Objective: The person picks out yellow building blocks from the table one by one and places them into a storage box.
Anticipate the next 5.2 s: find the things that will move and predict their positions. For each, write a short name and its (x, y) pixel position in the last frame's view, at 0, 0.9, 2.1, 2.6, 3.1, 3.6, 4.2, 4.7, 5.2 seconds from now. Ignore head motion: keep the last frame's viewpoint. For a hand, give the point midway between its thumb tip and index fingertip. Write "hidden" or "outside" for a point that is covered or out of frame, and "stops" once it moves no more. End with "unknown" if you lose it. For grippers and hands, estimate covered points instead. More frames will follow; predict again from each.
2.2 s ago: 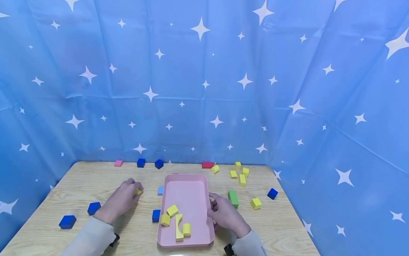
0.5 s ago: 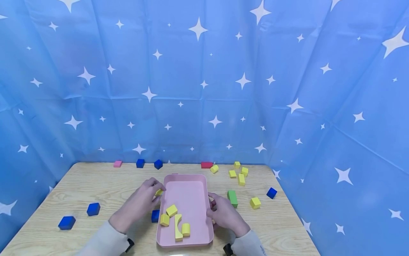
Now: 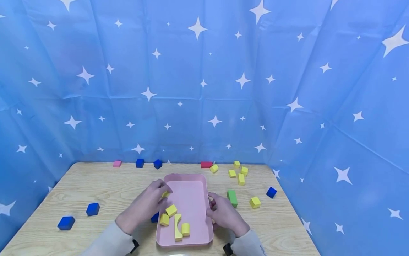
right hand: (211, 202) (211, 203) (211, 202) (211, 202) (211, 200) (221, 189) (247, 184) (254, 191) (254, 197)

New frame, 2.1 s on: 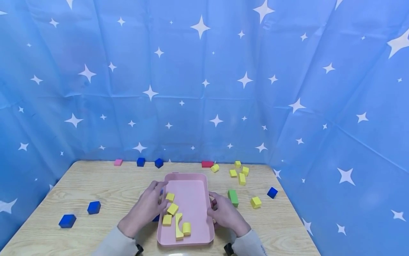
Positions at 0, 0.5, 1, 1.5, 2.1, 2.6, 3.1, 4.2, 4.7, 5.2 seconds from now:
yellow cube: (256, 203) (256, 203) (256, 203) (256, 203) hidden hidden (253, 201) (248, 194) (231, 194) (209, 199)
right hand: (212, 202) (212, 202) (212, 200) (222, 189) (248, 184) (255, 191) (255, 197) (250, 191) (233, 193) (212, 200)

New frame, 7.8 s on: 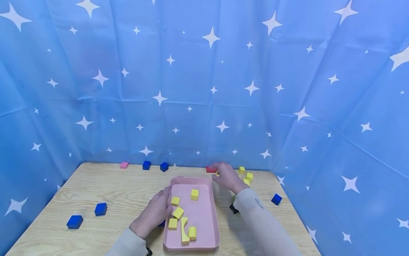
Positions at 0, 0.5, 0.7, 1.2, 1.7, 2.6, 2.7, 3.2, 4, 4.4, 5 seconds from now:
yellow cylinder block: (218, 173) (219, 173) (218, 173) (218, 178) (219, 181) (216, 186) (215, 186) (208, 192) (203, 203) (204, 197) (204, 198)
right hand: (216, 174) (220, 171) (221, 172) (221, 181) (221, 184) (217, 187) (216, 188) (209, 194) stops

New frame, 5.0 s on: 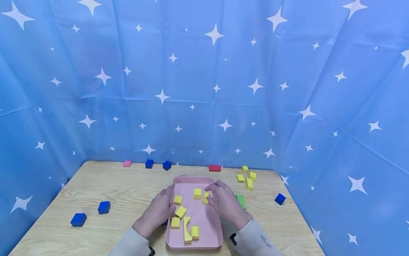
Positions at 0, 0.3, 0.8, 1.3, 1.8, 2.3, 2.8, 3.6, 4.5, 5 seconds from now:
yellow rectangular block: (249, 183) (249, 183) (249, 183) (250, 184) (250, 185) (249, 185) (246, 185) (246, 186) (235, 185) (224, 190)
right hand: (211, 196) (216, 193) (227, 189) (243, 185) (252, 183) (252, 184) (250, 186) (250, 186) (239, 185) (227, 191)

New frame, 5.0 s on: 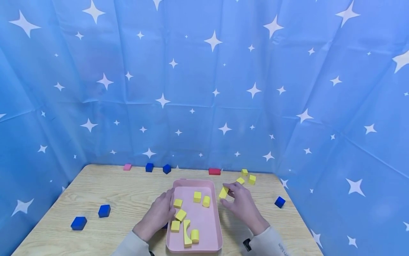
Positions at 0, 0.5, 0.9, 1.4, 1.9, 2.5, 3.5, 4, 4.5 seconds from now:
yellow rectangular block: (224, 193) (215, 203) (208, 208) (202, 217) stops
right hand: (226, 194) (218, 204) (211, 210) (210, 209) (216, 201) (240, 182) (256, 183) (257, 185) (257, 187)

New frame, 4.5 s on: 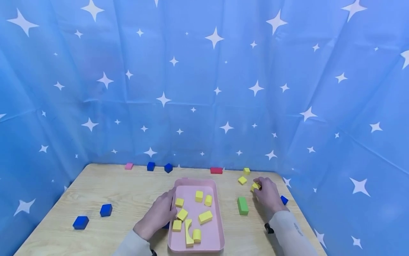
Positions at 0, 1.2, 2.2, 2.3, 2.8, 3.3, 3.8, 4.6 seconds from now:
yellow cube: (255, 187) (231, 188) (204, 196) (202, 196) (194, 199) (188, 199) (186, 204) (186, 204)
right hand: (260, 186) (234, 189) (206, 199) (204, 199) (195, 202) (189, 201) (191, 201) (205, 187)

